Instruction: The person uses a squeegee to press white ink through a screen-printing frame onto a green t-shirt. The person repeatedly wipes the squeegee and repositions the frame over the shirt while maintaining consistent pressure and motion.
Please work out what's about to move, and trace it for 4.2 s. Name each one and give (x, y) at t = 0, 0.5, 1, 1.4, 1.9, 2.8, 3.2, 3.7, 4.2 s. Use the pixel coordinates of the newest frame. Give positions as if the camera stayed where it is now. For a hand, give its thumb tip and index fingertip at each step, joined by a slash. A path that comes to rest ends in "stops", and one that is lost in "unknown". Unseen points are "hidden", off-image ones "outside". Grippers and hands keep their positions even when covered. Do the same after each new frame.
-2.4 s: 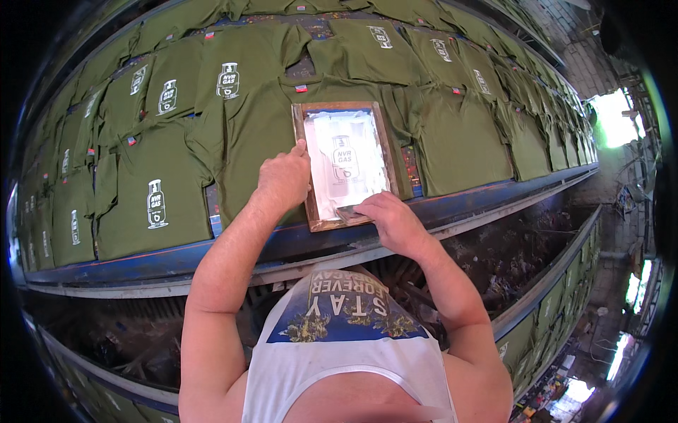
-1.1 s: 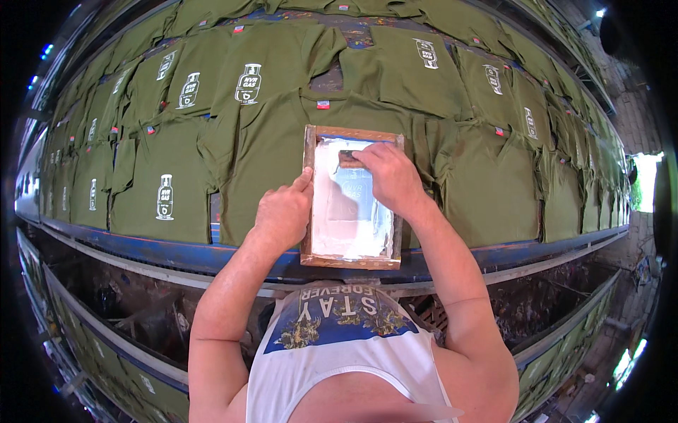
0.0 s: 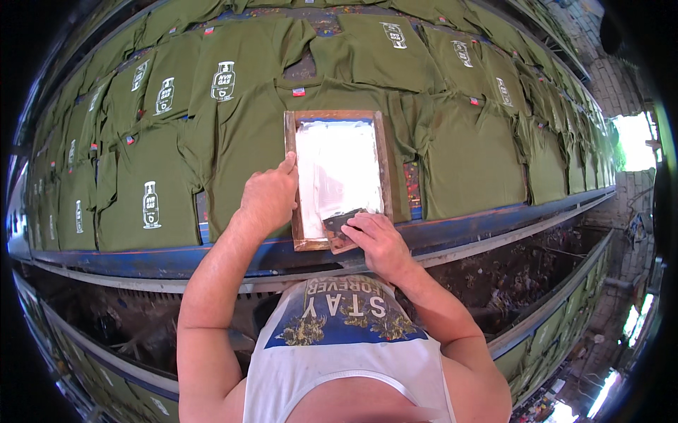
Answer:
small wooden squeegee: (345, 231) (333, 156) (337, 135) (338, 213) (339, 134) (333, 144) (340, 224) (337, 144) (338, 222)
left hand: (289, 209)/(289, 171) (289, 211)/(291, 173) (294, 210)/(292, 174) (294, 203)/(292, 173) (289, 189)/(278, 177) (289, 187)/(282, 177) (291, 187)/(285, 177) (289, 182)/(283, 175) (287, 180)/(280, 169)
right hand: (362, 240)/(346, 226) (352, 164)/(338, 151) (355, 139)/(340, 132) (359, 219)/(342, 209) (356, 139)/(343, 129) (352, 149)/(337, 139) (361, 225)/(344, 217) (357, 148)/(339, 137) (357, 231)/(341, 221)

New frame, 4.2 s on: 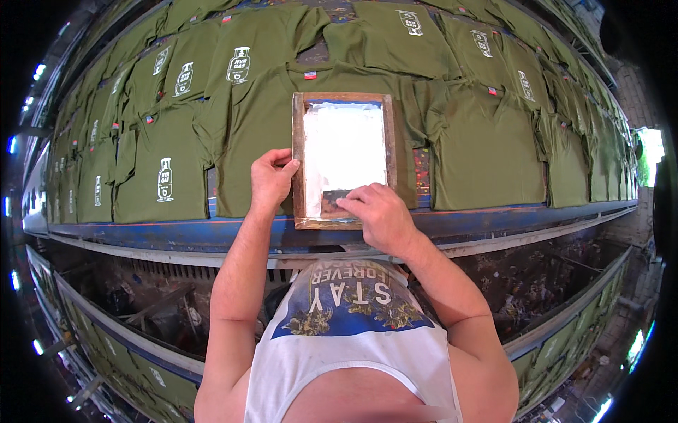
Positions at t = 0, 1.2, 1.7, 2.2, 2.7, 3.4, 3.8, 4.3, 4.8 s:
wooden screen-printing frame: (344, 161) (346, 161) (347, 160) (345, 159) (344, 160) (362, 157) (499, 175) (524, 181) (510, 164)
small wooden squeegee: (341, 204) (347, 201) (353, 117) (344, 201) (346, 215) (363, 226) (485, 230) (517, 227) (510, 210)
left hand: (297, 161)/(291, 151) (302, 181)/(292, 158) (305, 183)/(295, 157) (304, 181)/(294, 156) (304, 180)/(301, 155) (316, 189)/(315, 171) (468, 197)/(475, 182) (501, 199)/(511, 185) (489, 185)/(494, 173)
right hand: (360, 214)/(344, 203) (369, 201)/(354, 192) (375, 123)/(356, 110) (364, 209)/(348, 197) (373, 221)/(371, 201) (408, 196)/(413, 172) (518, 211)/(519, 195) (542, 215)/(539, 202) (528, 196)/(532, 180)

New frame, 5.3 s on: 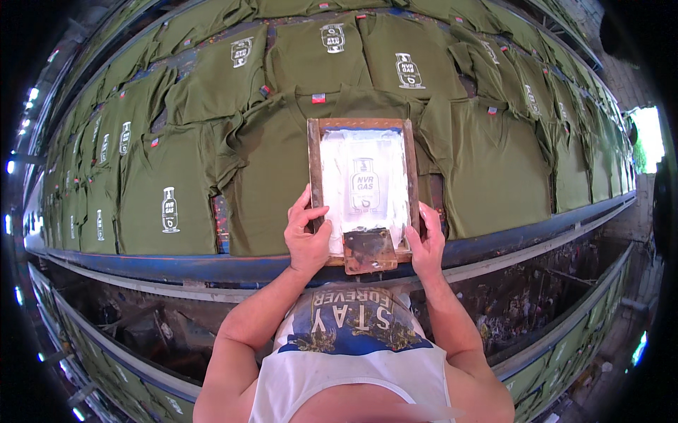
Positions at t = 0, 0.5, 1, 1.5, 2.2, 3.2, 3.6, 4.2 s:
small wooden squeegee: (369, 251) (368, 251) (366, 249) (363, 237) (369, 254) (363, 149) (364, 223) (368, 248)
left hand: (326, 221)/(326, 210) (326, 222)/(325, 210) (325, 221)/(324, 211) (326, 217)/(318, 196) (310, 217)/(314, 188) (313, 216)/(316, 186) (312, 218)/(314, 187) (308, 220)/(310, 187)
right hand: (408, 228)/(417, 204) (414, 223)/(418, 203) (383, 274)/(377, 255) (383, 247)/(366, 231) (386, 270)/(370, 254) (386, 158)/(369, 145) (386, 234)/(367, 223) (385, 259)/(370, 245)

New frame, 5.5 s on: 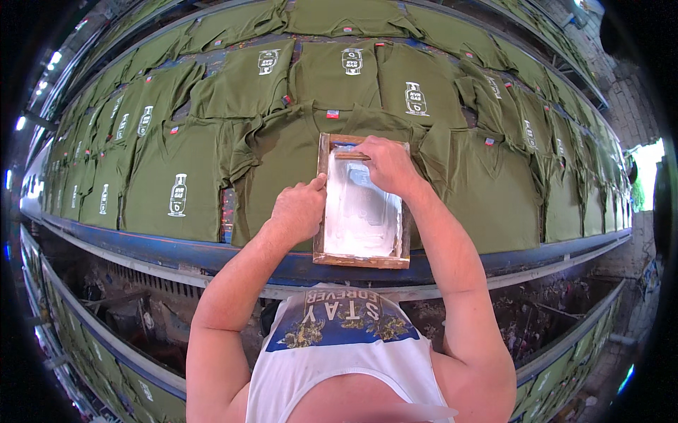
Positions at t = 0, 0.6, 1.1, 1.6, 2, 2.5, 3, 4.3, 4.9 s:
wooden screen-printing frame: (363, 201) (366, 198) (360, 200) (356, 203) (362, 202) (363, 201) (362, 202) (420, 208) (531, 224)
small wooden squeegee: (353, 154) (363, 242) (366, 173) (367, 236) (365, 171) (366, 219) (366, 179) (415, 275) (522, 274)
left hand: (314, 221)/(318, 194) (319, 212)/(322, 195) (317, 206)/(318, 192) (311, 207)/(312, 197) (318, 216)/(314, 194) (321, 225)/(314, 201) (320, 226)/(314, 201) (375, 233)/(376, 223) (511, 241)/(515, 233)
right hand: (370, 162)/(356, 153) (390, 241)/(369, 236) (384, 180)/(368, 169) (383, 237)/(373, 230) (384, 179)/(370, 168) (390, 215)/(376, 207) (389, 186)/(372, 174) (458, 245)/(465, 222) (548, 254)/(546, 240)

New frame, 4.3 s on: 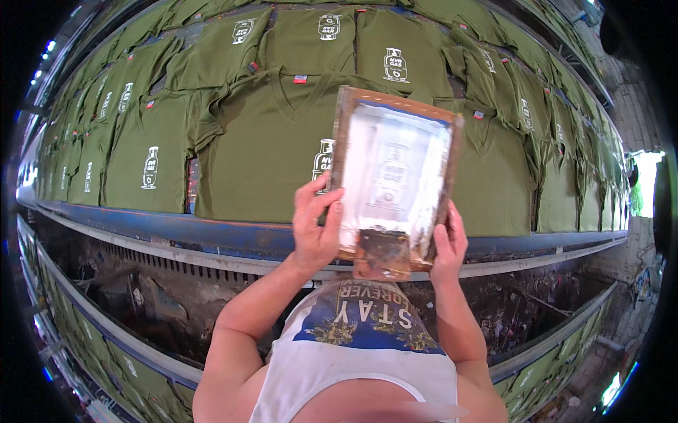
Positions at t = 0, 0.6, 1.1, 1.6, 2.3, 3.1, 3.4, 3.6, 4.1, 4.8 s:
wooden screen-printing frame: (392, 180) (523, 210) (542, 224) (501, 195) (491, 196) (494, 198) stops
small wooden squeegee: (382, 255) (510, 263) (529, 269) (497, 243) (491, 244) (503, 244) (505, 236) (508, 235) (506, 206) (508, 172)
left hand: (338, 205)/(339, 194) (499, 226)/(504, 217) (519, 235)/(529, 222) (475, 214)/(480, 204) (465, 215)/(468, 208) (469, 213)/(471, 191) (466, 216)/(475, 188) (468, 219)/(476, 190) (466, 224)/(474, 195) (468, 217)/(474, 196)
right hand: (436, 224)/(445, 200) (540, 245)/(539, 229) (553, 254)/(552, 242) (520, 221)/(522, 205) (512, 223)/(516, 206) (514, 250)/(520, 233) (511, 250)/(509, 236) (516, 247)/(511, 234) (512, 216)/(508, 203) (516, 184)/(509, 171)

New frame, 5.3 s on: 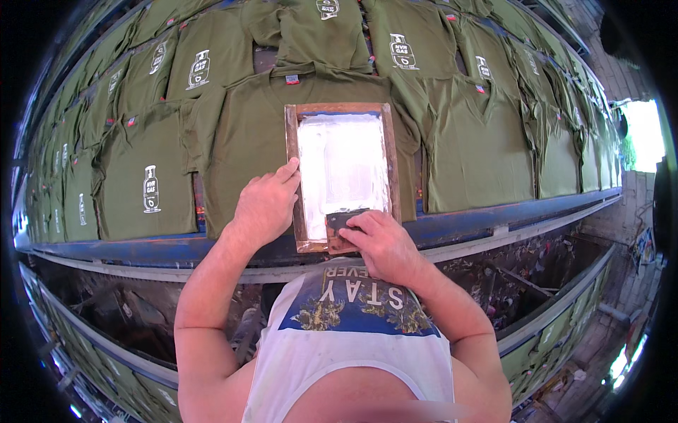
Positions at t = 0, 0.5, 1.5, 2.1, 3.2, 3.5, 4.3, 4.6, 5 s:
small wooden squeegee: (349, 231) (353, 230) (341, 126) (341, 231) (347, 195) (343, 138) (344, 129) (341, 181) (343, 233)
right hand: (363, 242)/(347, 228) (369, 242)/(353, 227) (360, 137)/(340, 124) (364, 235)/(344, 222) (370, 191)/(355, 181) (364, 146)/(346, 135) (365, 133)/(347, 122) (367, 187)/(345, 176) (360, 248)/(343, 234)

